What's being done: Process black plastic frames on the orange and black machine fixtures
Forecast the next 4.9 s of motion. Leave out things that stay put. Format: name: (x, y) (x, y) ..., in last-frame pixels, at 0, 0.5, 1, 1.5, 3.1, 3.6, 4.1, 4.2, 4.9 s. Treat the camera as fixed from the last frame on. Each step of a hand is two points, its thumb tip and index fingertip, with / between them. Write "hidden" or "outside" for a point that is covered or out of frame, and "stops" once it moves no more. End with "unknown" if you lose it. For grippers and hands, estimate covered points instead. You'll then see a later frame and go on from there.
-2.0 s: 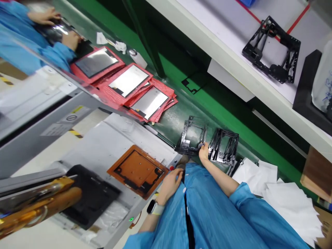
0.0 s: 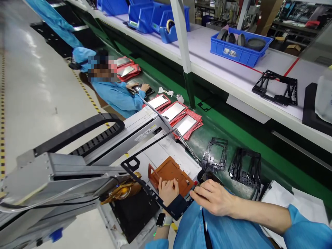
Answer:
black plastic frame: (163, 173) (170, 169) (171, 169) (178, 166) (187, 160) (211, 151) (216, 141) (216, 142) (223, 120)
right hand: (197, 199)/(188, 197) (202, 196)/(193, 191) (205, 196)/(197, 193) (212, 193)/(205, 190) (226, 193)/(214, 192) (219, 183)/(214, 181) (217, 170)/(214, 169) (215, 165)/(213, 164) (221, 154)/(221, 153)

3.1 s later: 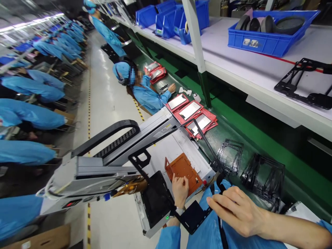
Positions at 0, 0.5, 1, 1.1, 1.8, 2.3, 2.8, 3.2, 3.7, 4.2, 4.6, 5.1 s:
orange hinged fixture lid: (170, 172) (169, 172) (169, 172) (168, 171) (171, 176) (163, 177) (157, 180) (158, 184) (157, 183) (162, 179) (181, 176) (181, 175)
black plastic frame: (176, 169) (208, 162) (220, 149) (222, 148) (238, 123) stops
black plastic frame: hidden hidden hidden hidden hidden (207, 164) (179, 168) (183, 169) (181, 174) stops
right hand: (220, 210)/(208, 204) (218, 195)/(212, 191) (219, 179)/(217, 177) (220, 172)/(218, 170) (235, 158)/(235, 157) (218, 171)/(216, 170) (200, 168)/(200, 168) (194, 186)/(189, 186) (194, 188)/(192, 188) (194, 192)/(189, 190) (210, 183)/(205, 179) (226, 172)/(225, 171)

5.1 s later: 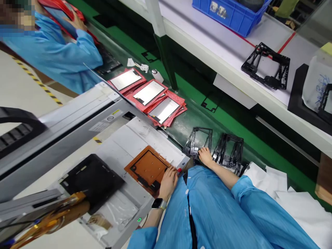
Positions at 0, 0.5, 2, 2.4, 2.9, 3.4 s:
black hinged fixture lid: (92, 183) (92, 183) (92, 183) (92, 183) (92, 183) (84, 228)
bunch of black plastic frames: (199, 142) (198, 145) (208, 136) (205, 148) (203, 133) (201, 136)
left hand: (177, 175)/(179, 173) (179, 180)/(181, 178) (180, 182)/(182, 181) (183, 179)/(185, 179) (183, 181)/(185, 181) (138, 190)/(138, 191)
right hand: (199, 155)/(199, 154) (186, 157)/(188, 154) (207, 140)/(207, 140) (232, 141)/(236, 148) (203, 146)/(203, 146) (200, 151)/(199, 149)

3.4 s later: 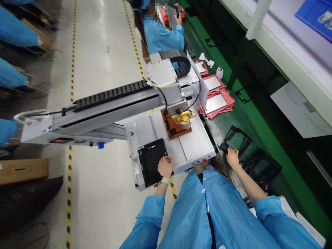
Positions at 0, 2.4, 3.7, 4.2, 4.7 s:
black hinged fixture lid: (154, 162) hidden (135, 168) stops
black plastic frame: (154, 162) (62, 198) (233, 129) (270, 129) (262, 120)
right hand: (228, 154)/(227, 152) (125, 219)/(122, 215) (217, 156)/(217, 151) (261, 136)/(261, 136) (229, 154)/(228, 153)

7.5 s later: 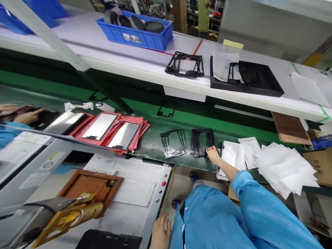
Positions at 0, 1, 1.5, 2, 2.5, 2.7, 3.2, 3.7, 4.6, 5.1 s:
orange hinged fixture lid: (91, 194) (91, 194) (91, 194) (91, 194) (91, 194) (91, 194) (91, 194) (104, 194) (108, 208) (95, 222)
black plastic frame: (92, 194) (92, 194) (92, 194) (92, 194) (92, 194) (92, 194) (92, 194) (92, 194) (92, 194) (131, 188)
bunch of black plastic frames: (202, 142) (176, 147) (155, 161) (156, 175) (172, 139) stops
left hand: (168, 220)/(170, 215) (144, 170)/(156, 159) unknown
right hand: (208, 156)/(206, 153) (202, 144)/(200, 146) (183, 153)/(181, 153) (174, 171)/(173, 168) (173, 153)/(175, 153) (173, 155)/(174, 154) (177, 154)/(172, 152) (176, 166)/(174, 167) (152, 200)/(150, 199) (150, 187)/(152, 187)

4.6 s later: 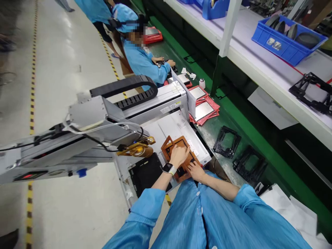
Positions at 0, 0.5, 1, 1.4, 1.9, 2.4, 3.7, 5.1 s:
orange hinged fixture lid: (175, 156) (169, 159) (168, 155) (167, 152) (167, 152) (169, 154) (174, 151) (160, 159)
black plastic frame: (181, 158) (187, 153) (194, 143) (183, 163) (182, 162) (226, 137) (251, 124) (251, 124)
black plastic frame: hidden hidden hidden hidden hidden hidden (226, 141) (180, 155)
left hand: (190, 148)/(188, 153) (181, 152)/(181, 160) unknown
right hand: (190, 172)/(188, 170) (197, 163)/(197, 164) (211, 168)/(200, 168) (207, 195)/(195, 187) (204, 195)/(195, 190) (254, 161)/(241, 161) (222, 154)/(222, 153) (188, 170)/(185, 166)

